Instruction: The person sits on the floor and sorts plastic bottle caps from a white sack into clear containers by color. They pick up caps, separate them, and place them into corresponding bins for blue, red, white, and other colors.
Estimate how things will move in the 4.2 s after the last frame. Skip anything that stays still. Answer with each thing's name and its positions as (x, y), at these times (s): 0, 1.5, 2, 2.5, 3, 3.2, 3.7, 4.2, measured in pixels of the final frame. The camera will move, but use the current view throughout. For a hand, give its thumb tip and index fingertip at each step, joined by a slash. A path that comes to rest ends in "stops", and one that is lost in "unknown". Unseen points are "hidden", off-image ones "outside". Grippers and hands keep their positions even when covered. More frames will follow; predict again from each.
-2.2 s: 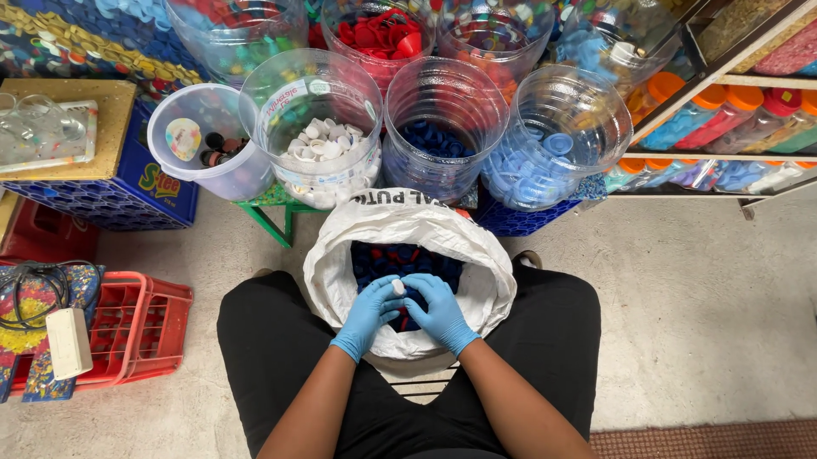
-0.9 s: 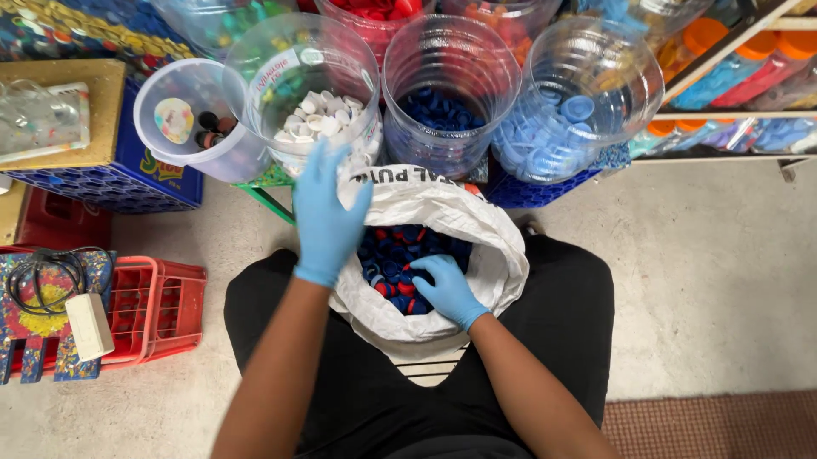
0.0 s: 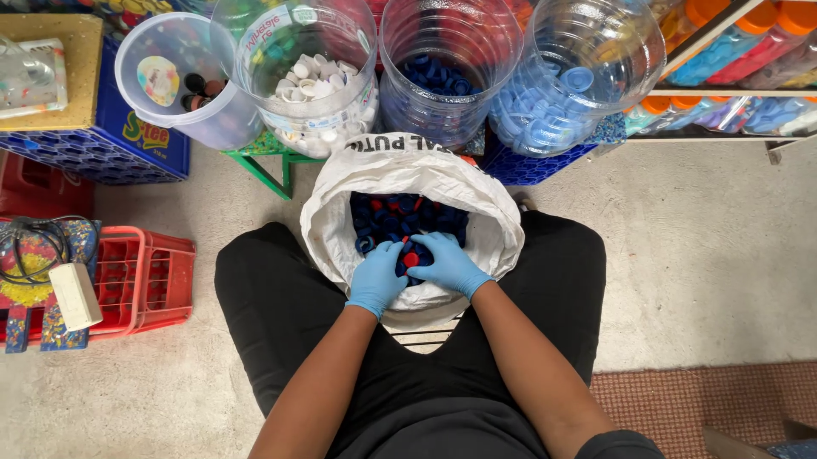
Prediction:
large navy cap with white ring: hidden (441, 226) (422, 237) (415, 237) (406, 230) stops
small dark blue bottle cap: hidden hidden hidden hidden hidden (426, 221) (443, 181) (479, 24)
red bottle cap: hidden hidden hidden (420, 235) (432, 236) (435, 236) (463, 166) (508, 52)
left hand: (405, 279)/(402, 244) (399, 262)/(390, 223) (424, 265)/(408, 216) (420, 258)/(407, 222) (414, 249)/(394, 214) (410, 248)/(391, 213) (410, 249)/(403, 211) (412, 250)/(397, 214)
right hand: (407, 271)/(413, 239) (433, 224)/(436, 219) (430, 235)/(425, 231) (428, 232)/(425, 229) (429, 235)/(424, 222) (434, 232)/(428, 221) (449, 186)/(450, 183) (482, 39)/(482, 19)

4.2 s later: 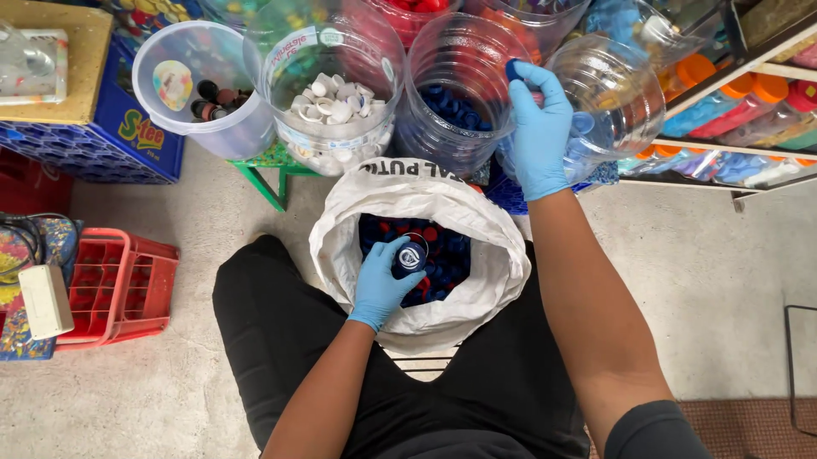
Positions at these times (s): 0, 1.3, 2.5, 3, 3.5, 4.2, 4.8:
large navy cap with white ring: (410, 255) (443, 70) (484, 123) stops
red bottle cap: (537, 97) (440, 256) (431, 270) (427, 272) (408, 253) (446, 56) hidden
left hand: (422, 274)/(409, 237) (506, 103)/(489, 35) (426, 279)/(423, 276) (427, 283)/(419, 283) (414, 258)/(406, 254) (445, 70)/(453, 38) outside
right hand: (513, 82)/(517, 65) (440, 266)/(429, 241) (436, 279)/(420, 244) (436, 279)/(419, 248) (442, 277)/(423, 251) (417, 297)/(415, 278) (419, 288)/(417, 279)

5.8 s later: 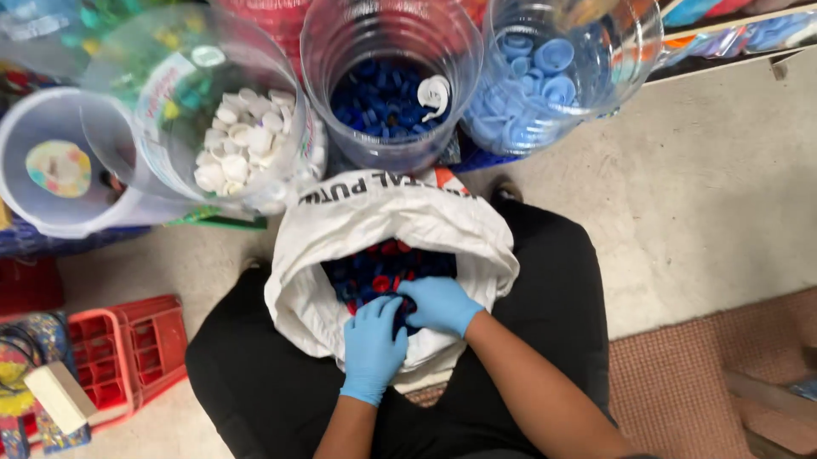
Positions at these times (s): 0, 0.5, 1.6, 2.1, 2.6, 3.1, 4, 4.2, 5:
left hand: (403, 331)/(400, 300) (405, 332)/(403, 301) (402, 319)/(398, 303) (401, 326)/(396, 309) (404, 331)/(403, 312) (387, 314)/(378, 295) (395, 327)/(393, 308) stops
right hand: (406, 319)/(400, 297) (410, 337)/(408, 306) (417, 319)/(410, 309) (412, 329)/(405, 311) (416, 327)/(414, 318) (446, 256)/(449, 247) (422, 322)/(415, 302) (420, 325)/(408, 304) (415, 308)/(413, 302)

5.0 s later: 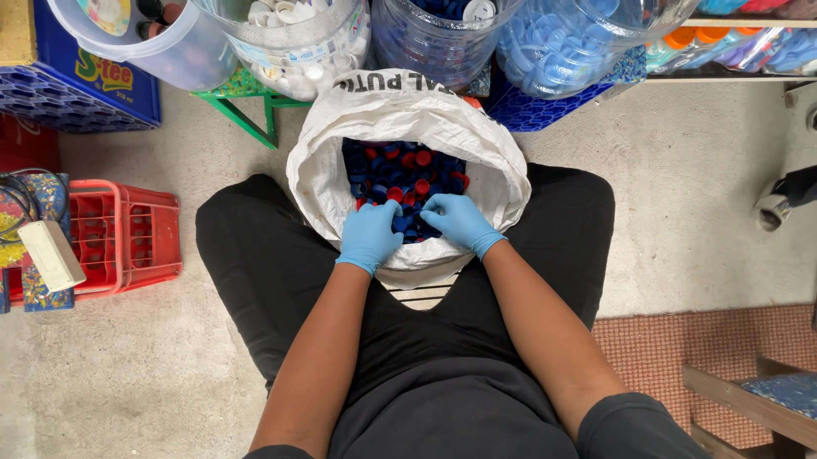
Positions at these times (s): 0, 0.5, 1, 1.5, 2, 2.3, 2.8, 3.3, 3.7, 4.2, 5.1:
translucent bottle cap: hidden hidden (424, 195) hidden hidden hidden (423, 204) (305, 26) hidden hidden hidden
small dark blue bottle cap: hidden (398, 201) (403, 206) (407, 205) (460, 4) hidden hidden hidden hidden hidden hidden
left hand: (399, 235)/(399, 217) (401, 214)/(402, 191) (409, 218)/(408, 195) (409, 217)/(411, 190) (465, 25)/outside (446, 47)/outside (430, 215)/(420, 215) (330, 13)/(321, 14) (303, 23)/outside (381, 210)/(374, 194) (409, 246)/(398, 192)
right hand: (423, 216)/(421, 213) (470, 158)/(464, 166) (435, 184)/(421, 175) (412, 216)/(404, 212) (429, 228)/(400, 213) (428, 208)/(408, 189) (415, 211)/(415, 147) (415, 237)/(410, 204) (415, 229)/(408, 203) (413, 230)/(412, 211) (429, 223)/(433, 190)

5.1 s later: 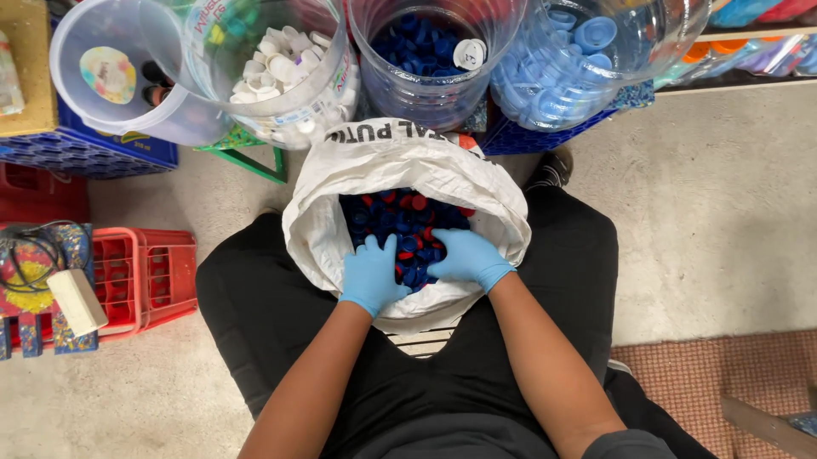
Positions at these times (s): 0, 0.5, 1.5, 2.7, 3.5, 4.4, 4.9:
translucent bluish bottle cap: hidden hidden (417, 263) (379, 248) (381, 236) hidden hidden
left hand: (406, 291)/(393, 237) (397, 282)/(395, 253) (383, 240)/(379, 222) (375, 255)/(375, 212) (379, 245)/(374, 215) (395, 246)/(384, 212) (388, 239)/(384, 218)
right hand: (423, 270)/(429, 233) (424, 285)/(420, 254) (430, 227)/(421, 212) (418, 242)/(407, 231) (410, 254)/(411, 248) (403, 248)/(387, 234) (392, 250)/(389, 226)

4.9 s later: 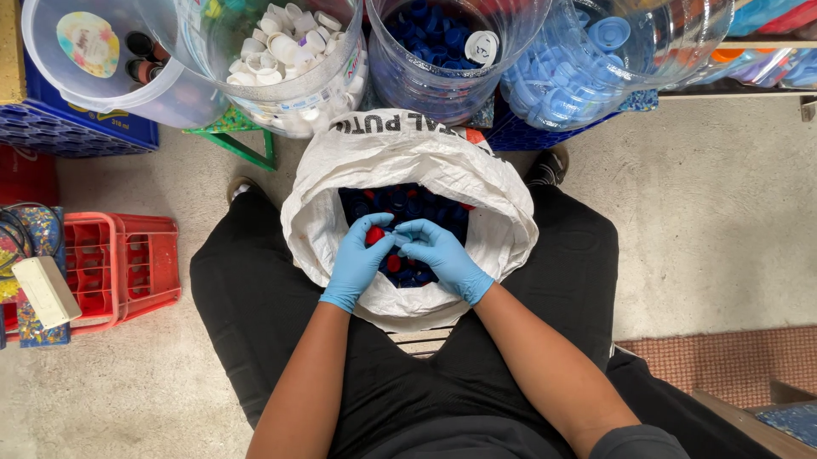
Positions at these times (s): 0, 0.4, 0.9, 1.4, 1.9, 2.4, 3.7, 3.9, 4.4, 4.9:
red bottle cap: (374, 236) (379, 243) (383, 246) (376, 248) (384, 246) (386, 246) (397, 250) (389, 243) (391, 237) (406, 255)
teal bottle cap: (410, 243) (416, 240) (484, 204) (740, 38) (714, 51) (709, 51) hidden hidden hidden hidden
left hand: (393, 237)/(390, 215) (402, 244)/(398, 225) (397, 248)/(400, 230) (385, 251)/(398, 234) (378, 264)/(401, 240) (389, 256)/(401, 243) (392, 259)/(401, 251) (389, 253)/(395, 243) (395, 244)/(397, 227) (418, 255)/(416, 242)
right hand: (397, 248)/(395, 224) (397, 252)/(396, 229) (457, 193)/(464, 176) (696, 24)/(743, 3) (676, 36)/(707, 22) (676, 43)/(702, 29) outside outside (392, 251)/(387, 236) (406, 258)/(408, 252)

